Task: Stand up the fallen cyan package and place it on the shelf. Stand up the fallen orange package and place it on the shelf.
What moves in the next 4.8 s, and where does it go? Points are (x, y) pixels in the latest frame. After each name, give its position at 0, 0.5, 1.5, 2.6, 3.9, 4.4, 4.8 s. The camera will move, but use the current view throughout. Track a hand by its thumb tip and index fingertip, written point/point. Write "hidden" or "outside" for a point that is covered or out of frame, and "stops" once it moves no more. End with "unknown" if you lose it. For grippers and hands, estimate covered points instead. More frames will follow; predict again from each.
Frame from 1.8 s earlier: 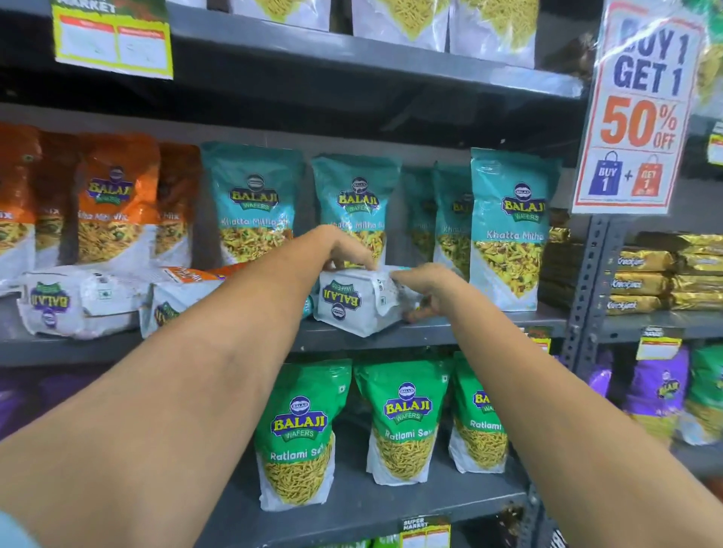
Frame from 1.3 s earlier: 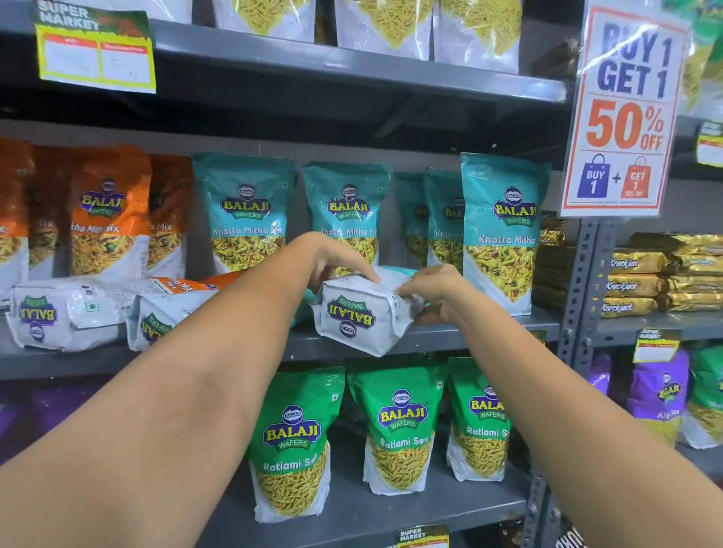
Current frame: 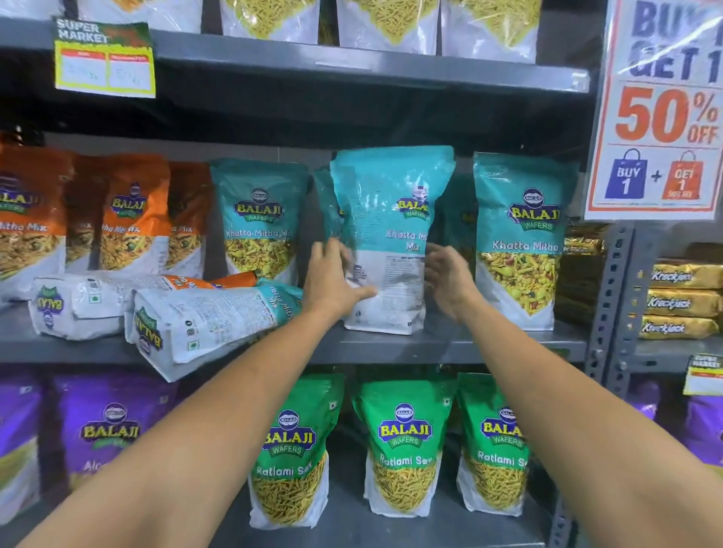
cyan Balaji Khatta Mitha snack bag: (212, 324) (212, 324) (212, 324) (263, 314) (265, 240) stops
left hand: (375, 291)/(346, 264) (402, 267)/(365, 262) (329, 247)/(310, 261) (240, 281)/(218, 297) (223, 244)/(228, 254) (224, 247)/(217, 242) (222, 238)/(226, 237)
right hand: (425, 257)/(415, 252) (414, 259)/(417, 253) (398, 260)/(408, 269) (231, 289)/(270, 286) (275, 265)/(269, 257) (275, 269)/(290, 257) (283, 273)/(300, 263)

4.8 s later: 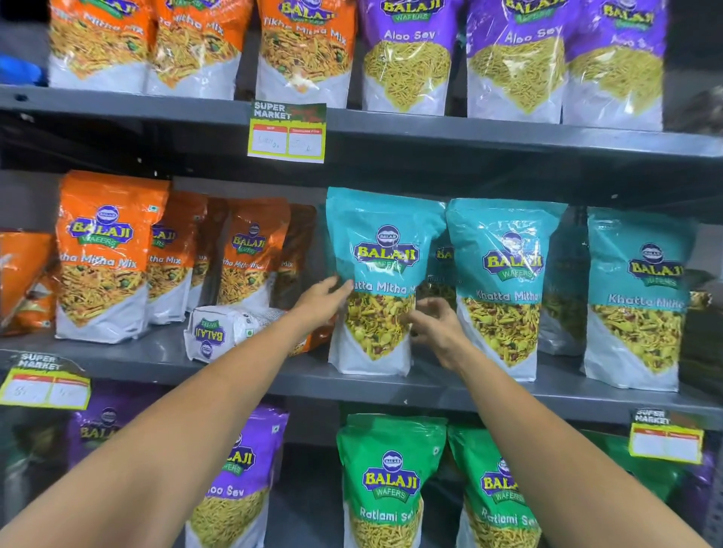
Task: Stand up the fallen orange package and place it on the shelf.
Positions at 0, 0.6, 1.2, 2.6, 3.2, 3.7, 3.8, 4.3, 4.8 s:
orange Balaji Tikha Mitha snack bag: (249, 332) (249, 332) (239, 335) (223, 275) (222, 274) (230, 270) (227, 272) (215, 271) (221, 269)
left hand: (351, 280)/(345, 277) (266, 296)/(254, 295) (261, 305)/(248, 325) (206, 297)/(183, 275) (211, 304)/(216, 289) (196, 304)/(211, 300) (188, 282)/(207, 285) (174, 187)/(184, 202) (224, 316)/(198, 281)
right hand: (402, 315)/(416, 306) (309, 315)/(324, 314) (258, 313)/(274, 316) (238, 322)/(262, 289) (245, 307)/(262, 294) (217, 300)/(263, 290) (215, 299)/(271, 285) (188, 302)/(252, 291) (266, 207)/(265, 214)

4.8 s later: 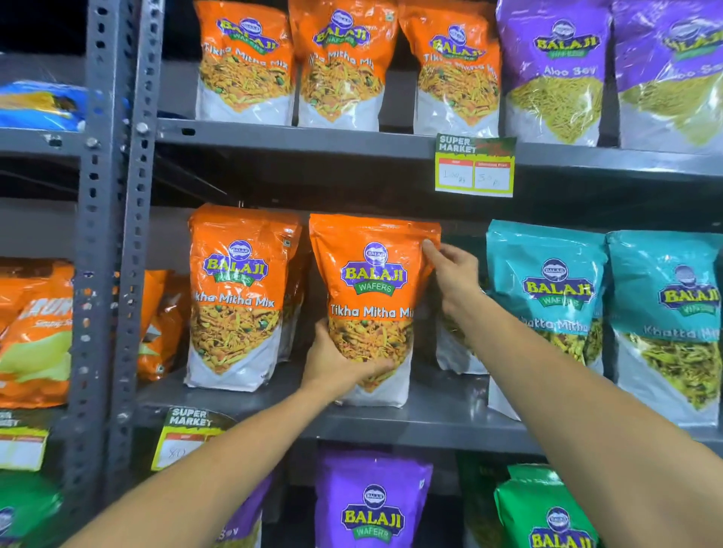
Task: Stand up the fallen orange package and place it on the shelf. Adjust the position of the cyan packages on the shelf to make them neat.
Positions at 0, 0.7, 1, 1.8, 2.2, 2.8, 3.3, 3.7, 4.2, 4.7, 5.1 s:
cyan Balaji Khatta Mitha snack bag: (547, 319) (547, 319) (547, 319) (547, 319) (547, 319) (547, 319) (525, 315) (525, 314) (523, 316) (514, 315) (508, 313)
left hand: (392, 362)/(337, 320) (324, 318)/(328, 319) (328, 325)/(330, 321) (315, 300)/(327, 307) (325, 304)/(329, 308) (477, 356)/(450, 344) (551, 387)/(482, 342) (559, 387)/(483, 346) (476, 267)/(478, 274) (473, 324)/(461, 324) (475, 327)/(464, 334)
right hand: (419, 242)/(418, 249) (373, 348)/(392, 326) (374, 348)/(389, 327) (418, 301)/(389, 313) (408, 308)/(387, 317) (576, 359)/(610, 363) (553, 329)/(554, 333) (565, 238)/(569, 239) (545, 367)/(537, 340) (561, 328)/(526, 335) (545, 332)/(531, 344)

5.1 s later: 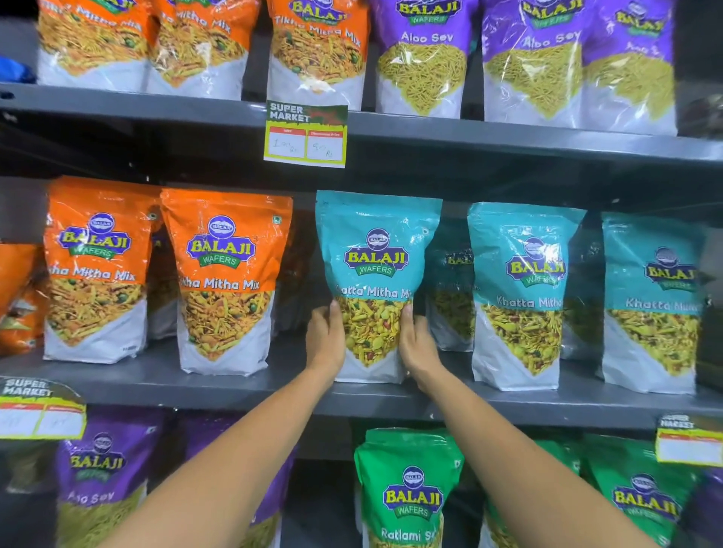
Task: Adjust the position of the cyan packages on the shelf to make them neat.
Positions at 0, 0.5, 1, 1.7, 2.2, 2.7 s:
left hand: (335, 300)/(335, 308) (499, 356)/(463, 335) (538, 356)/(489, 324) (542, 334)/(491, 312) (460, 236)/(465, 237) (540, 329)/(475, 306)
right hand: (404, 304)/(403, 317) (546, 322)/(578, 327) (544, 316)/(545, 319) (577, 230)/(567, 238) (536, 336)/(531, 314) (543, 320)/(530, 323)

